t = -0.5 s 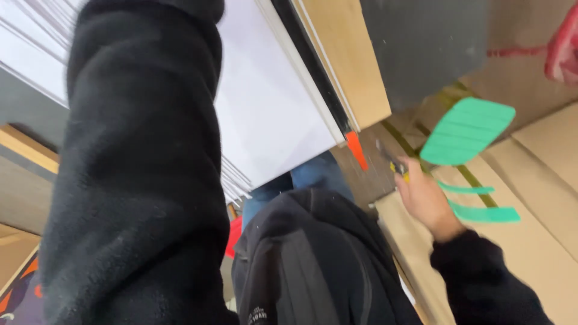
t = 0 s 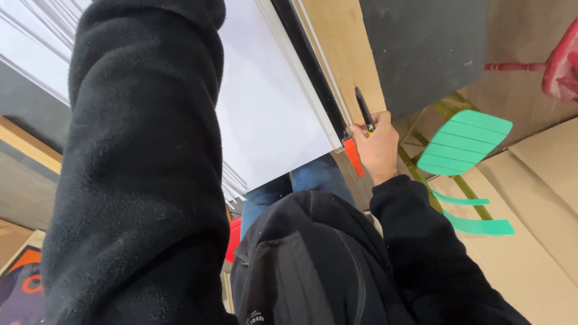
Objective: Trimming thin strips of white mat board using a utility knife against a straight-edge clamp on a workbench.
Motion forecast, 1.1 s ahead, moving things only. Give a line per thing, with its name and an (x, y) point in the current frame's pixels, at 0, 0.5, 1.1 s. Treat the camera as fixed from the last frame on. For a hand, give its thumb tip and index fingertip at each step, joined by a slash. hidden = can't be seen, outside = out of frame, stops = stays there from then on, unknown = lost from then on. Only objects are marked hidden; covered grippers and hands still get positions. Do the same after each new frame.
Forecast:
black and yellow utility knife: (365, 112) (361, 106) (369, 86)
thin white mat board strip: (324, 61) (334, 49) (352, 39)
right hand: (354, 125)/(369, 123) (361, 120)/(374, 115) (358, 104)/(375, 102)

